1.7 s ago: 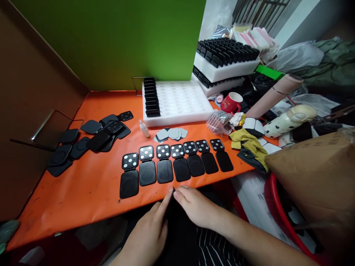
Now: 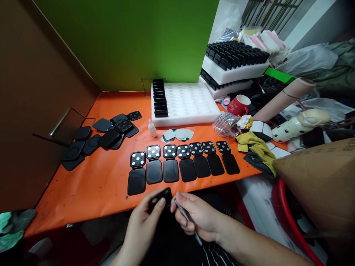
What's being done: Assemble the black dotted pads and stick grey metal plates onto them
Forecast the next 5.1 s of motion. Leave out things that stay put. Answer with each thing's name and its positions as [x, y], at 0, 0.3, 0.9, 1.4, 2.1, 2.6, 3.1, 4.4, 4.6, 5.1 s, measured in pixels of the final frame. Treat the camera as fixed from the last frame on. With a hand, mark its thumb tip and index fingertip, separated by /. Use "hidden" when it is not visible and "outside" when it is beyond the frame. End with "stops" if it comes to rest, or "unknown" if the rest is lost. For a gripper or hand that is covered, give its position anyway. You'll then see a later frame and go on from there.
black hinged dotted pad: [161, 200] [163, 210] [175, 203] [170, 190] [250, 152] [239, 154] [232, 146] [237, 154] stops
thin metal tool: [187, 220] [190, 225] [206, 225] [221, 207] stops
small white glue bottle: [152, 129] [152, 129] [152, 129] [152, 129] [152, 129] [152, 129] [152, 129] [242, 143] [249, 138] [246, 138]
left hand: [164, 202]/[165, 194] [167, 213]/[170, 200] [177, 206]/[177, 197] [173, 188]/[170, 182] [242, 175]/[242, 160] [242, 178]/[236, 160] [241, 178]/[237, 161] [231, 184]/[229, 165] stops
right hand: [178, 193]/[174, 211] [173, 206]/[172, 212] [199, 196]/[196, 211] [216, 185]/[212, 190] [251, 147]/[243, 143] [241, 150]/[238, 144] [238, 147]/[235, 142] [241, 134]/[241, 138] [249, 131]/[246, 135] [246, 131]/[240, 136]

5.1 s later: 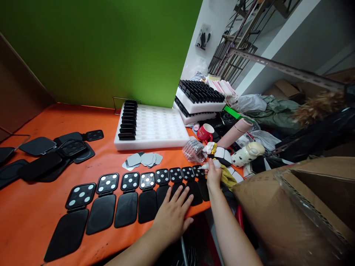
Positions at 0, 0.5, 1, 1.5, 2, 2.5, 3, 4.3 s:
small white glue bottle: [211, 165] [211, 165] [213, 166] [213, 168] [210, 169] [212, 170] [200, 169] [189, 167]
right hand: [211, 159]/[207, 163] [211, 159]/[207, 164] [213, 161]/[209, 165] [214, 162]/[210, 166] [211, 162]/[207, 166] [214, 163]/[211, 167] [201, 162]/[196, 167] [187, 162]/[184, 167]

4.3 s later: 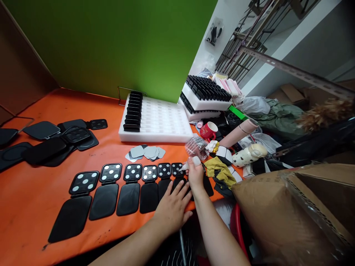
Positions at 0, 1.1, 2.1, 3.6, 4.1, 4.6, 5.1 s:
small white glue bottle: [192, 163] [177, 162] [165, 163] [145, 157] [127, 159] [122, 157] [109, 162]
left hand: [194, 213]/[195, 191] [167, 218]/[172, 200] [164, 218]/[170, 201] [136, 212]/[143, 207] [121, 211]/[130, 205] [120, 210]/[129, 206] [108, 216]/[118, 213]
right hand: [190, 158]/[186, 163] [173, 157]/[171, 163] [159, 159]/[158, 164] [137, 154]/[138, 157] [116, 157]/[118, 162] [112, 153]/[114, 158] [95, 159]/[95, 168]

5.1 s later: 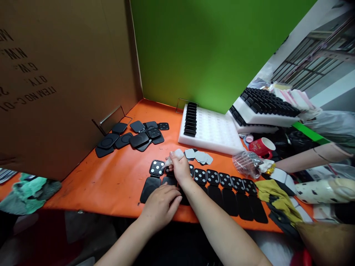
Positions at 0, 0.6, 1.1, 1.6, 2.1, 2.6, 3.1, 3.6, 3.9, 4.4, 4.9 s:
small white glue bottle: [175, 156] [168, 153] [196, 153] [223, 152] [225, 153] stops
grey metal plate: hidden hidden hidden hidden hidden [192, 153] [195, 148] [187, 186] [189, 187] [189, 186] [194, 188]
left hand: [180, 197]/[184, 198] [173, 192]/[174, 196] [173, 194]/[175, 194] [174, 195]/[175, 193] [174, 195]/[175, 193] [174, 195]/[175, 194] [174, 194]/[176, 192] [184, 186]/[182, 184] [186, 186]/[184, 184] [185, 186]/[183, 184] [188, 190]/[184, 185]
right hand: [172, 152]/[168, 158] [163, 151]/[162, 156] [201, 147]/[197, 150] [226, 147]/[221, 147] [220, 151]/[215, 156] [191, 160]/[188, 154] [199, 147]/[195, 150] [195, 185]/[194, 189] [200, 183]/[200, 189] [199, 190]/[200, 196] [205, 187]/[205, 194]

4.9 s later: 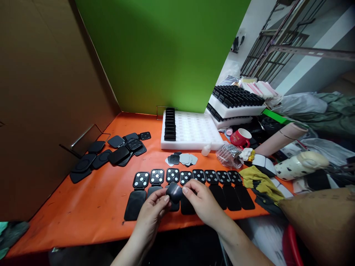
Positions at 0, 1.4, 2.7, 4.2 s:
grey metal plate: [175, 193] [173, 198] [198, 176] [187, 178]
left hand: [169, 197]/[167, 192] [173, 202]/[166, 201] [184, 209]/[185, 217] [196, 203]/[199, 200]
right hand: [185, 189]/[185, 196] [185, 196]/[186, 205] [203, 172]/[202, 175] [186, 172]/[187, 174]

